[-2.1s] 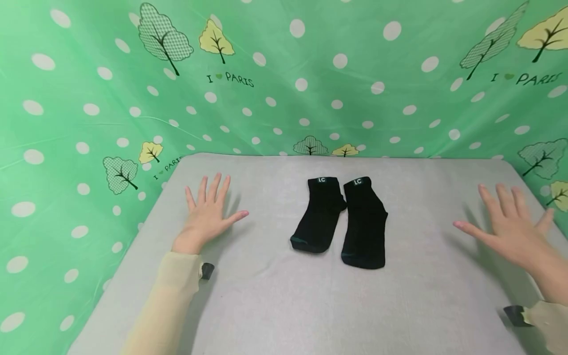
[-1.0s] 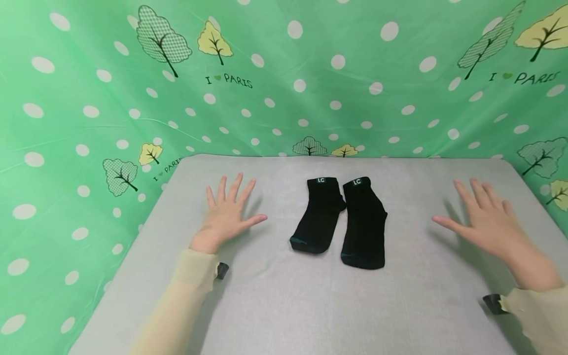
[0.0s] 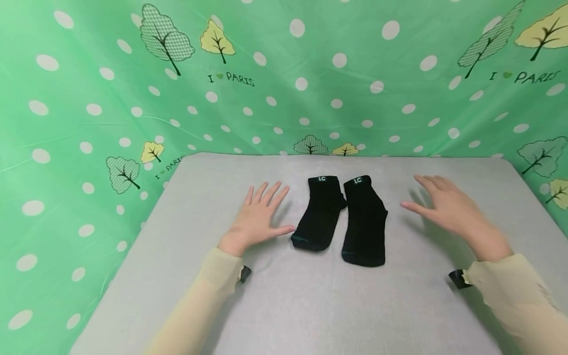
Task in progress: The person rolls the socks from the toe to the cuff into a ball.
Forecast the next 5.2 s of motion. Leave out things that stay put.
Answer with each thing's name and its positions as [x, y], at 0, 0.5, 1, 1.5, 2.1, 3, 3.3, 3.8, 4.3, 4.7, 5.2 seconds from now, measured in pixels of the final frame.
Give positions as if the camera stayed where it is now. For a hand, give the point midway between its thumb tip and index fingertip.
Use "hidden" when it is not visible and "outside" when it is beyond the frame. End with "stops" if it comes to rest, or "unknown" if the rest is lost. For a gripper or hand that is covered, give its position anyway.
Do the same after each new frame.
black ankle sock with LC logo: [366, 221] [366, 221] [366, 221] [366, 221] [366, 221] [365, 219] [359, 215] [335, 210] [324, 209] [322, 216] [321, 216]
left hand: [288, 208] [303, 216] [320, 225] [339, 238] [352, 249] [345, 246] [335, 245] [306, 242] [292, 245] [293, 244] [300, 250]
right hand: [410, 191] [391, 189] [377, 185] [369, 185] [366, 181] [367, 177] [368, 173] [351, 165] [336, 160] [332, 174] [333, 190]

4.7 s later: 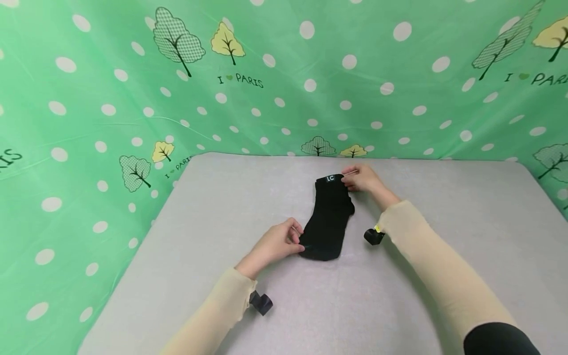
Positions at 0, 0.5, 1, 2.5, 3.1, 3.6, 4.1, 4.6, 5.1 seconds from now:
left hand: [300, 245] [307, 251] [305, 252] [310, 235] [309, 244] [308, 239] [311, 231] [309, 227] [311, 231]
right hand: [340, 176] [341, 192] [322, 256] [336, 237] [338, 245] [338, 239] [342, 236] stops

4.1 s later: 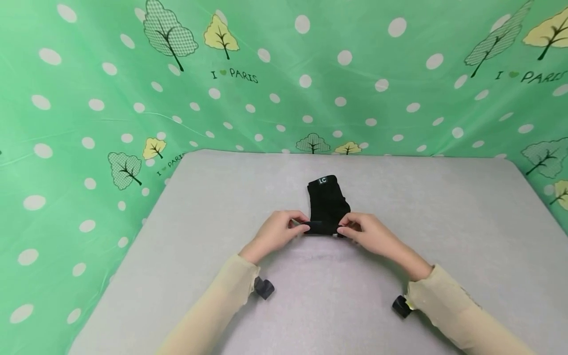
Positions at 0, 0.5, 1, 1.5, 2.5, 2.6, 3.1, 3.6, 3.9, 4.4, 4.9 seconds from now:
left hand: [307, 228] [305, 224] [307, 228] [308, 226] [313, 217] [314, 218] [314, 216] [313, 214] [307, 209] [303, 206] [307, 203]
right hand: [337, 233] [340, 229] [336, 230] [336, 229] [340, 221] [338, 219] [336, 222] [335, 217] [330, 212] [327, 213] [329, 207]

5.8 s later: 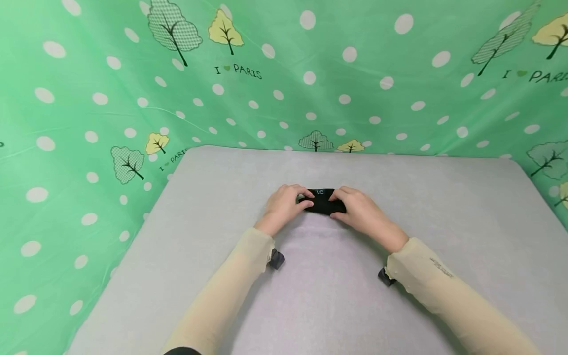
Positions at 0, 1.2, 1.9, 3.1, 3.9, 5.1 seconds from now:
black ankle sock with LC logo: [322, 201] [327, 193] [336, 190] [334, 194] stops
black ankle sock with LC logo: [322, 203] [327, 193] [336, 190] [334, 194] stops
left hand: [310, 202] [314, 183] [325, 189] [335, 191] [322, 189] [328, 196]
right hand: [328, 210] [334, 190] [344, 183] [344, 197] [345, 195] [352, 192]

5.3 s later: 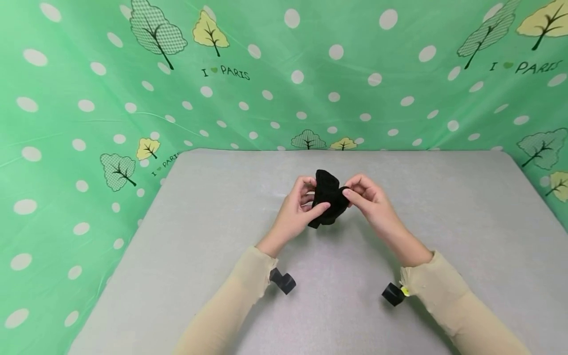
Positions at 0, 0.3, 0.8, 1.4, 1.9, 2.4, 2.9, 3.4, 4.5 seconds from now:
black ankle sock with LC logo: [328, 197] [332, 204] [332, 206] [334, 217] [332, 216] [321, 205] [307, 191] stops
black ankle sock with LC logo: [328, 197] [332, 204] [332, 206] [334, 217] [332, 216] [321, 205] [307, 191] stops
left hand: [322, 195] [329, 196] [330, 201] [333, 217] [336, 214] [320, 198] [296, 181] [295, 175] [305, 184]
right hand: [343, 191] [342, 189] [341, 193] [339, 194] [331, 200] [333, 207] [330, 217] [326, 202] [325, 207]

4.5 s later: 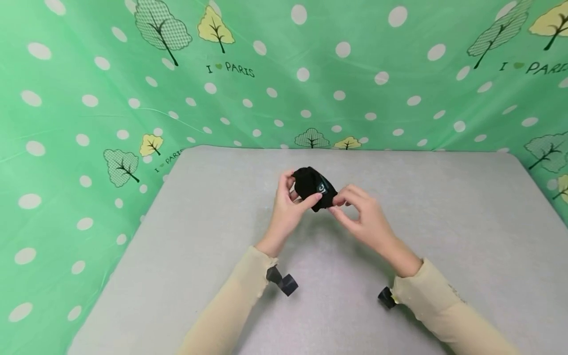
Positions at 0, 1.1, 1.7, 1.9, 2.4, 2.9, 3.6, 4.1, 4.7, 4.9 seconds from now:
black ankle sock with LC logo: [314, 188] [324, 200] [329, 201] [326, 200] [326, 206] [327, 206] [330, 200] [322, 200] stops
black ankle sock with LC logo: [314, 188] [324, 200] [329, 201] [326, 200] [326, 206] [327, 206] [330, 200] [322, 200] stops
left hand: [309, 184] [324, 190] [327, 193] [329, 192] [326, 193] [327, 193] [326, 197] [314, 192] [324, 197] [317, 196]
right hand: [330, 207] [338, 195] [341, 195] [340, 193] [337, 199] [338, 202] [341, 200] [334, 212] stops

